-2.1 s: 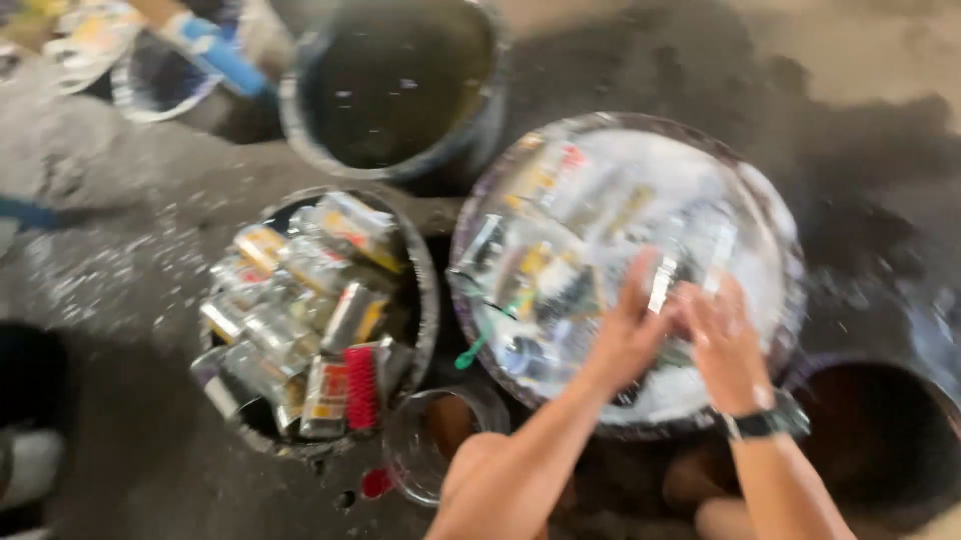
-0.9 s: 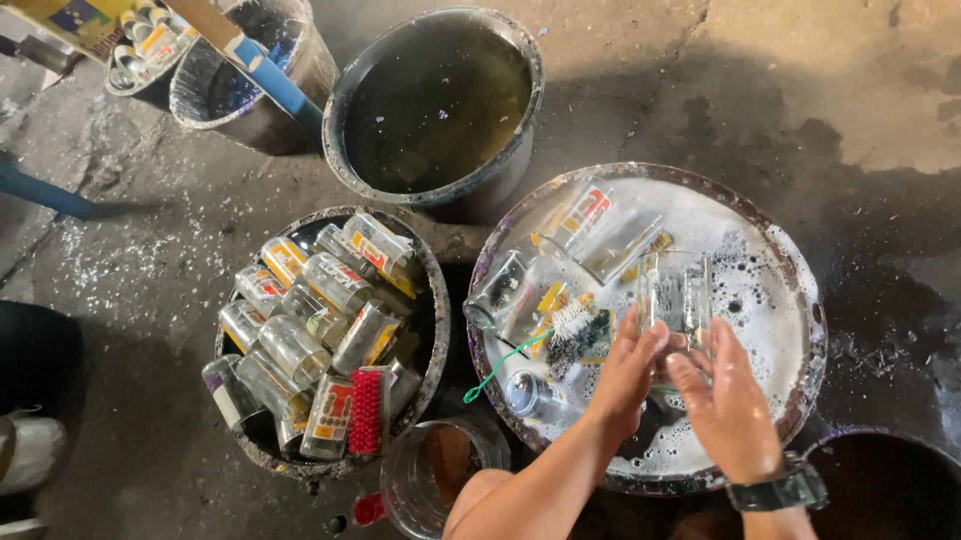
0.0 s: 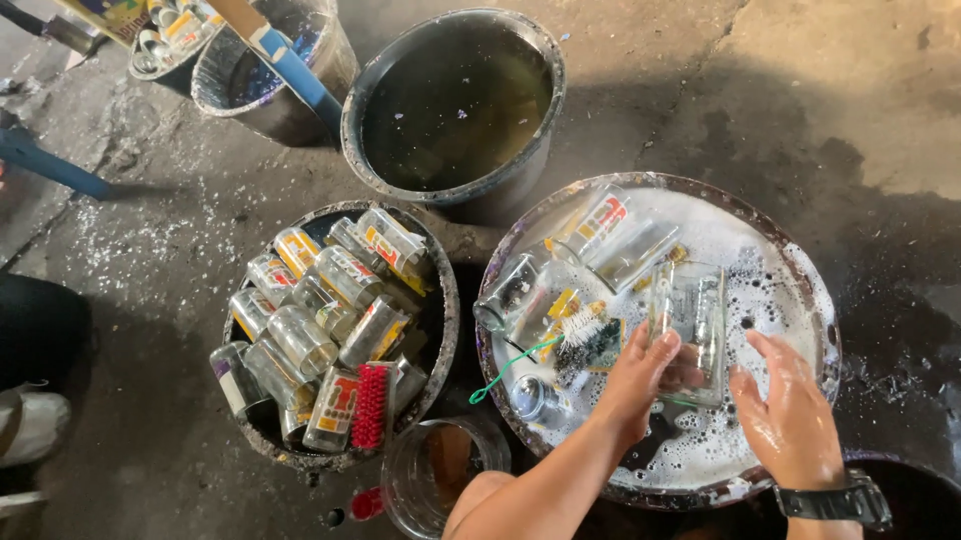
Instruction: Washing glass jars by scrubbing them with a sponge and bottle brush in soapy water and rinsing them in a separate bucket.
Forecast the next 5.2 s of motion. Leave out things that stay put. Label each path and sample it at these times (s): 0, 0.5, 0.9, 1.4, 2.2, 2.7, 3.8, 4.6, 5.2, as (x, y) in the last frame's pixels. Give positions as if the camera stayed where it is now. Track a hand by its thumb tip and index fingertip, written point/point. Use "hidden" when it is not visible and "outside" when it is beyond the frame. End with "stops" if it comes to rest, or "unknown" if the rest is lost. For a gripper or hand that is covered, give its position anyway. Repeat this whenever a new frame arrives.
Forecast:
clear unlabelled glass jar: (688, 333) (688, 334) (704, 331) (716, 361) (704, 347) (714, 360) (708, 342) (770, 341) (727, 365)
left hand: (676, 340)/(678, 326) (674, 338)/(661, 315) (673, 337)/(675, 300) (679, 338)/(719, 333) (687, 338)/(695, 337) (693, 349)/(698, 323) (625, 325)/(650, 311) (735, 398)/(705, 315) (723, 370)/(708, 324)
right hand: (740, 372)/(754, 333) (761, 389)/(782, 321) (694, 361)/(741, 326) (702, 363)/(720, 338) (754, 358)/(772, 334) (725, 343)/(730, 322) (656, 364)/(723, 319) (833, 354)/(814, 303) (758, 354)/(749, 320)

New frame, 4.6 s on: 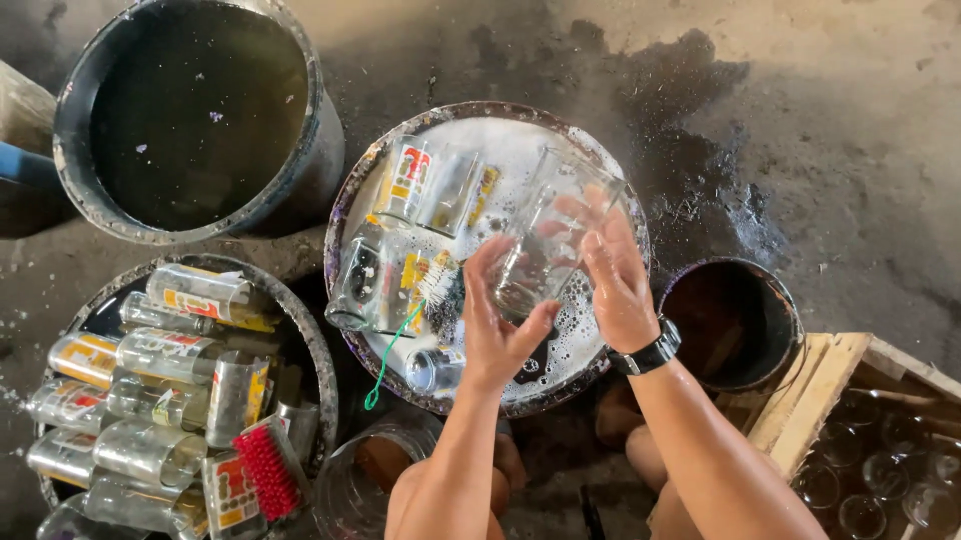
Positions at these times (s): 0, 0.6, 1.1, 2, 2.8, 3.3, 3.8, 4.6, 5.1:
clear unlabelled glass jar: (553, 237) (543, 269) (443, 267) (497, 268) (528, 257) (564, 295) (707, 301) hidden hidden
left hand: (552, 298)/(499, 237) (544, 274)/(520, 238) (434, 266)/(471, 259) (490, 260)/(522, 246) (533, 274)/(528, 259) (535, 289)/(560, 288) (686, 385)/(662, 302) (731, 305)/(698, 301) (716, 308)/(691, 313)
right hand: (591, 229)/(571, 188) (554, 251)/(539, 223) (475, 316)/(467, 266) (512, 292)/(494, 271) (546, 266)/(540, 251) (587, 278)/(574, 263) (706, 290)/(712, 275) (724, 302)/(713, 335) (683, 357)/(686, 364)

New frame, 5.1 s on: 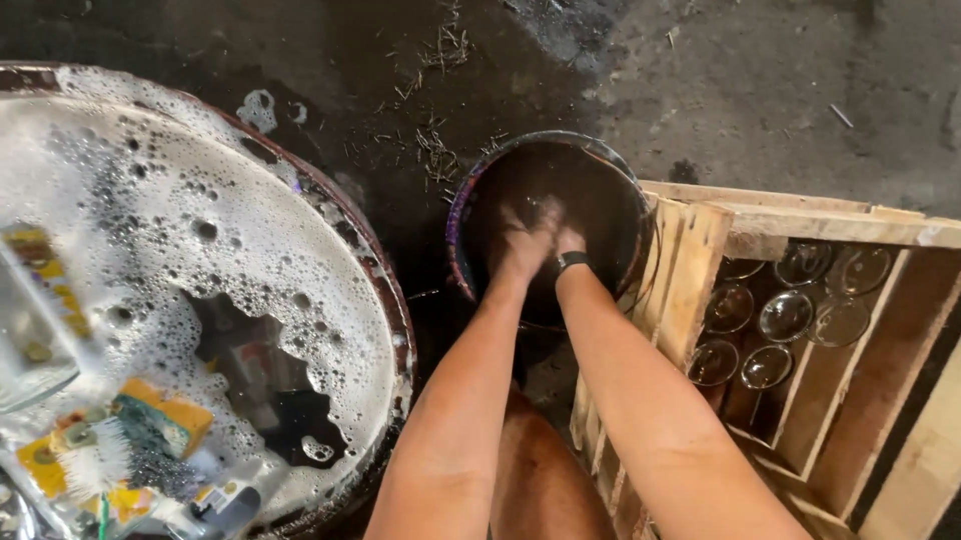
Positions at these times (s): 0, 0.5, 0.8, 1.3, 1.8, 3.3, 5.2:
clear unlabelled glass jar: hidden (542, 249) (551, 246) (549, 242) (546, 258) (931, 496) hidden
left hand: (542, 201)/(523, 208) (557, 199)/(535, 195) (533, 192)/(521, 196) (543, 180)/(512, 186) (569, 207)/(507, 200) outside outside
right hand: (549, 240)/(558, 241) (591, 217)/(567, 205) (585, 193)/(570, 209) (584, 207)/(581, 209) (570, 211)/(564, 230) (913, 535)/outside unknown

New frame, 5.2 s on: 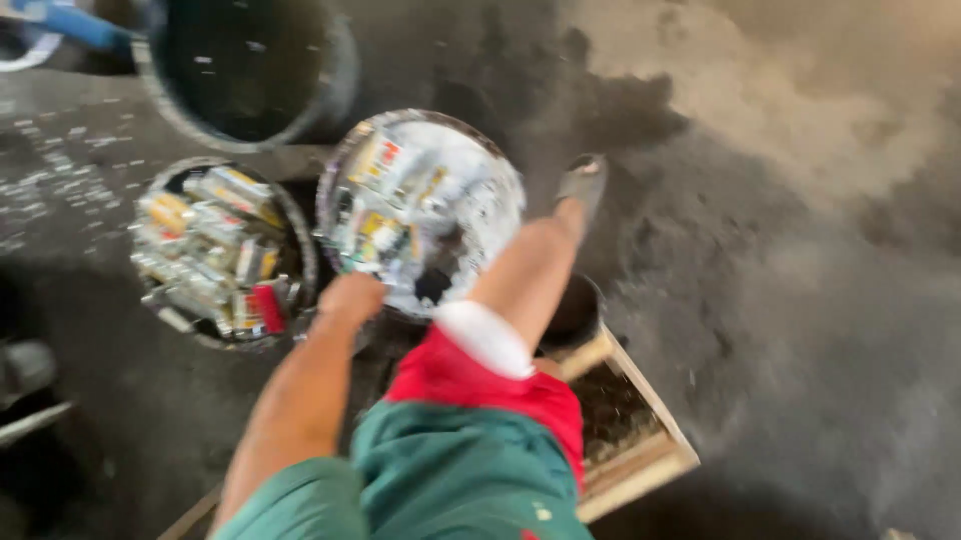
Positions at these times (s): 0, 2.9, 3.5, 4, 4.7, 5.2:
left hand: (368, 297)/(367, 301) (335, 382)/(322, 388) (263, 359)/(253, 348) (334, 358)/(328, 348) (444, 299)/(444, 290) (435, 290)/(432, 282)

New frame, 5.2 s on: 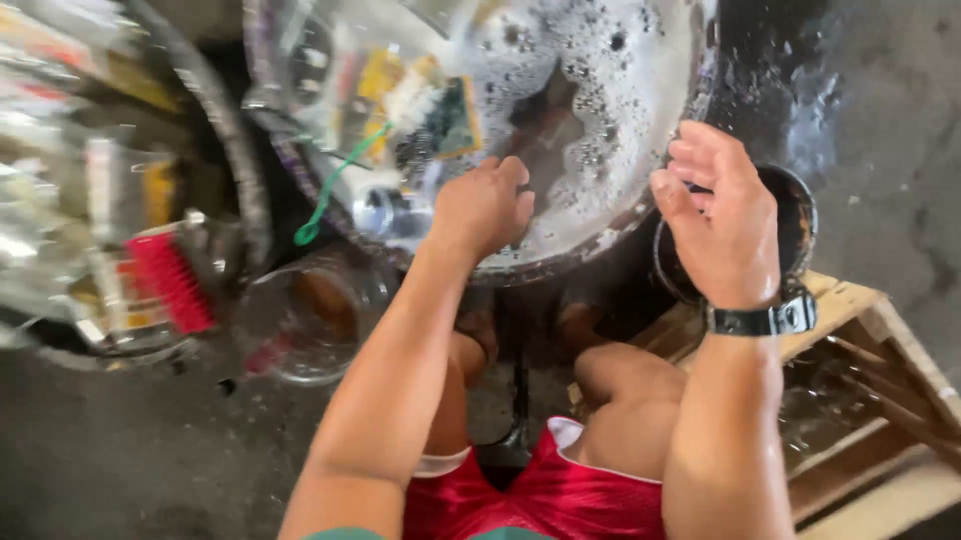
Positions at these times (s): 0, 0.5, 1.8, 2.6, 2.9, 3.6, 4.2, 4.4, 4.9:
glass jar with red and yellow label: (390, 210) (390, 210) (397, 220) (433, 209) (475, 193) (583, 173) (545, 191) (500, 217) (471, 226)
steel wool scourer: (416, 150) (416, 150) (416, 150) (416, 150) (416, 150) (416, 150) (416, 150) (380, 123) (421, 107)
left hand: (530, 202)/(516, 190) (489, 272)/(481, 244) (418, 241)/(358, 184) (426, 232)/(361, 192) (483, 249)/(408, 200) (418, 185)/(392, 152) (406, 191)/(392, 179) (391, 178)/(372, 163) (406, 161)/(393, 148)
right hand: (655, 175)/(686, 129) (644, 225)/(676, 172) (656, 271)/(686, 210) (519, 267)/(529, 246) (514, 203)/(496, 222) (619, 173)/(604, 166) (509, 222)/(546, 170) (507, 253)/(509, 189) (483, 262)/(480, 211)

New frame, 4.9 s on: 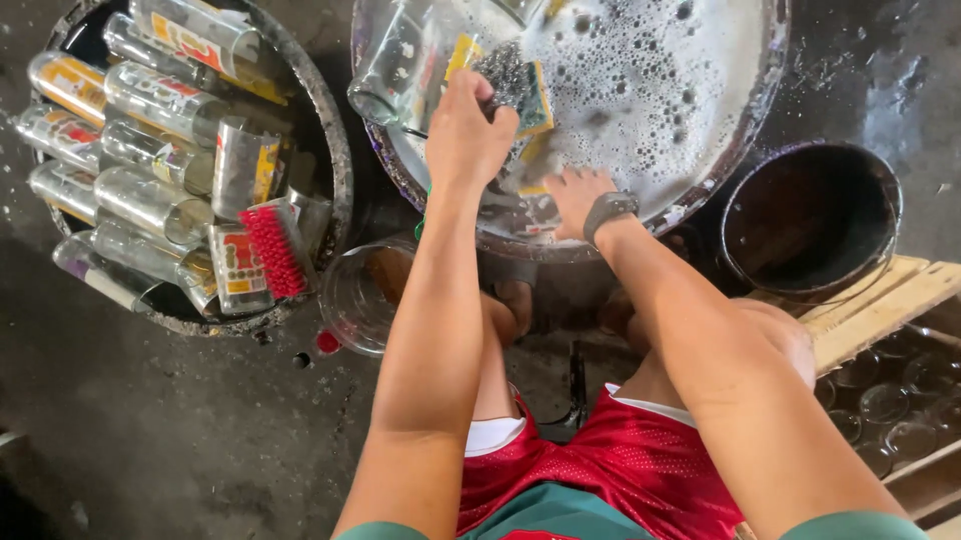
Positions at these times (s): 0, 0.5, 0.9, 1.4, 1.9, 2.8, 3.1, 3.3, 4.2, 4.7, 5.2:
glass jar with red and yellow label: (541, 198) (563, 203) (563, 203) (563, 203) hidden hidden hidden hidden hidden hidden hidden
glass jar with red and white label: hidden hidden hidden (597, 134) (634, 106) (684, 109) (703, 96) (720, 98) (686, 127) (694, 117) (689, 133)
steel wool scourer: (503, 78) (493, 46) (519, 16) (530, 5) (529, 21) (600, 91) (640, 85) (675, 86) (616, 112) (617, 112) (607, 122)
left hand: (497, 114)/(486, 102) (494, 88)/(481, 72) (529, 69)/(512, 51) (539, 59)/(520, 47) (528, 65)/(519, 50) (576, 121)/(600, 53) (633, 86)/(646, 41) (678, 108)/(661, 47) (649, 109)/(652, 75) (642, 97)/(651, 60) (635, 96)/(641, 67)
right hand: (552, 232)/(550, 183) (607, 140)/(618, 134) (598, 138)/(614, 158) (612, 101)/(618, 127) (636, 84)/(622, 104) (720, 101)/(677, 101) (754, 74)/(707, 72) (770, 88)/(707, 90) (710, 129)/(676, 136) (711, 163)/(718, 136) (723, 230)/(724, 187)

